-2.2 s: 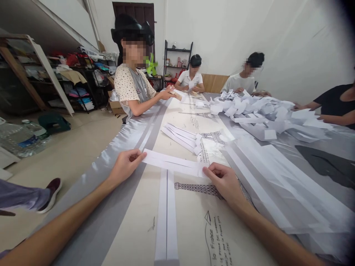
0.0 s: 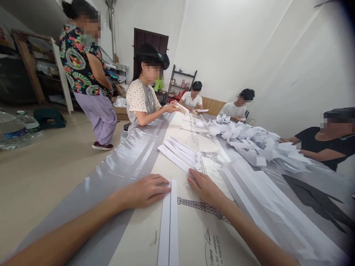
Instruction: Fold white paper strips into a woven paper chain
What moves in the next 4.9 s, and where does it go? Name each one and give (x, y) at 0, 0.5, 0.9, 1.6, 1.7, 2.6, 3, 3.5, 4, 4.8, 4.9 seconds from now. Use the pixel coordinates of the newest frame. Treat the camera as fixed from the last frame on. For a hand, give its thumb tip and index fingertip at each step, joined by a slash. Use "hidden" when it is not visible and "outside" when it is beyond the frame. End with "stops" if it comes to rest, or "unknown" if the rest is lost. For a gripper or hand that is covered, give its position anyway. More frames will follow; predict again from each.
long white paper strip: hidden hidden hidden (247, 199) (247, 199) (202, 204) (195, 203) (183, 208) (182, 210) (185, 210) (185, 211)
left hand: (164, 195)/(173, 193) (163, 193)/(172, 193) (161, 191)/(172, 193) (161, 189)/(173, 191) (160, 189)/(173, 191) (155, 181)/(162, 185) (167, 179)/(167, 184) (181, 187)/(170, 199) (183, 194)/(178, 206) (176, 180)/(173, 181) (177, 181)/(174, 187)
right hand: (190, 178)/(187, 171) (192, 174)/(190, 166) (203, 170)/(202, 160) (241, 188)/(236, 180) (241, 188)/(237, 186) (204, 178)/(197, 187) (203, 186)/(197, 191) (195, 197)/(184, 195) (192, 203)/(189, 185) (189, 211)/(180, 202) (187, 213)/(179, 204)

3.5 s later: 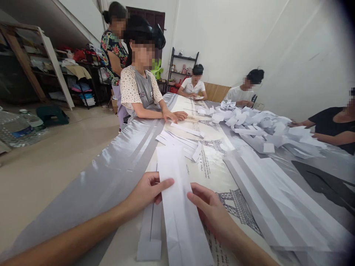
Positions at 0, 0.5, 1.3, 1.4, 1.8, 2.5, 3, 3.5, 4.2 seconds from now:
left hand: (176, 179)/(165, 191) (178, 186)/(174, 198) (171, 172)/(169, 173) (171, 173)/(169, 179) (171, 171)/(162, 188) (166, 166)/(159, 182) (171, 176)/(162, 188) (178, 184)/(166, 190) (180, 189)/(172, 188)
right hand: (190, 190)/(180, 187) (189, 195)/(186, 176) (184, 204)/(176, 194) (182, 206)/(175, 197) (175, 216)/(172, 207) (179, 210)/(178, 215) (182, 205)/(179, 219) (179, 209)/(177, 220) (181, 201)/(177, 223)

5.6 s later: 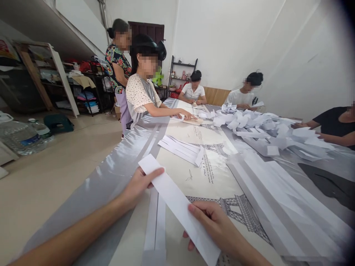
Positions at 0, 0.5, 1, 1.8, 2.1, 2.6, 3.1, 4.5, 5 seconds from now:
long white paper strip: (176, 202) (175, 186) (177, 181) (178, 184) (179, 184) (176, 189) (178, 191) (202, 213) (195, 219)
left hand: (164, 169)/(159, 176) (151, 159)/(148, 168) (152, 170)/(147, 179) (154, 184)/(150, 190) (156, 183)/(150, 189) (156, 185)/(159, 186) (168, 190)/(160, 197) (174, 194)/(165, 207) (178, 207)/(184, 194)
right hand: (189, 204)/(191, 223) (197, 192)/(196, 210) (209, 181)/(209, 195) (215, 176)/(217, 190) (216, 175)/(217, 190) (212, 180)/(211, 191) (232, 174)/(206, 181) (202, 193)/(196, 178) (195, 203)/(186, 193)

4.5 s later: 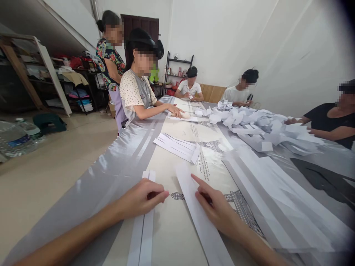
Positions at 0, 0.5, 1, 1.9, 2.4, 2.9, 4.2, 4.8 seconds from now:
long white paper strip: (198, 211) (191, 217) (189, 219) (188, 216) (188, 215) (188, 215) (184, 207) (187, 205)
left hand: (169, 193)/(160, 207) (174, 206)/(179, 192) (173, 205)/(177, 189) (170, 198)/(173, 184) (168, 197)/(171, 188) (169, 198)/(174, 186) (166, 195)/(171, 184) (166, 194)/(171, 184)
right hand: (198, 191)/(191, 176) (191, 201)/(182, 191) (185, 211)/(178, 190) (183, 214)/(171, 193) (184, 213)/(171, 196) (183, 214)/(172, 195) (185, 215)/(173, 204) (201, 218)/(184, 205)

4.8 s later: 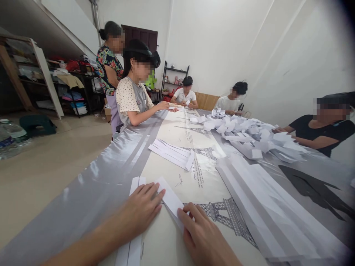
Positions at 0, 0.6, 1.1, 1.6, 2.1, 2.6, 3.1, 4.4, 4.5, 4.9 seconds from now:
long white paper strip: (181, 215) (181, 215) (181, 215) (182, 215) (181, 223) (179, 223) (179, 223) (183, 226) stops
left hand: (159, 203)/(165, 192) (159, 203)/(165, 192) (160, 204)/(165, 192) (160, 207)/(168, 195) (166, 205)/(166, 191) stops
right hand: (195, 228)/(177, 215) (193, 228)/(176, 213) (194, 231)/(176, 215) (196, 233)/(175, 221) (180, 224)/(167, 218) (181, 225)/(166, 209) (181, 235)/(169, 212) unknown

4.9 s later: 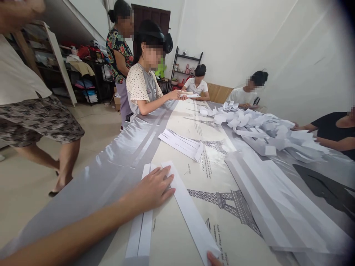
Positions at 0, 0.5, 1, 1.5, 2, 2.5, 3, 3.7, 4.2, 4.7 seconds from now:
long white paper strip: (189, 209) (188, 205) (185, 202) (185, 203) stops
left hand: (174, 189)/(174, 178) (173, 188)/(175, 180) (173, 189)/(175, 178) (173, 188)/(173, 176) (173, 189)/(174, 182) (173, 187)/(173, 174) (173, 188)/(173, 175) (171, 185)/(172, 174) (170, 184)/(171, 176) (169, 182)/(172, 168)

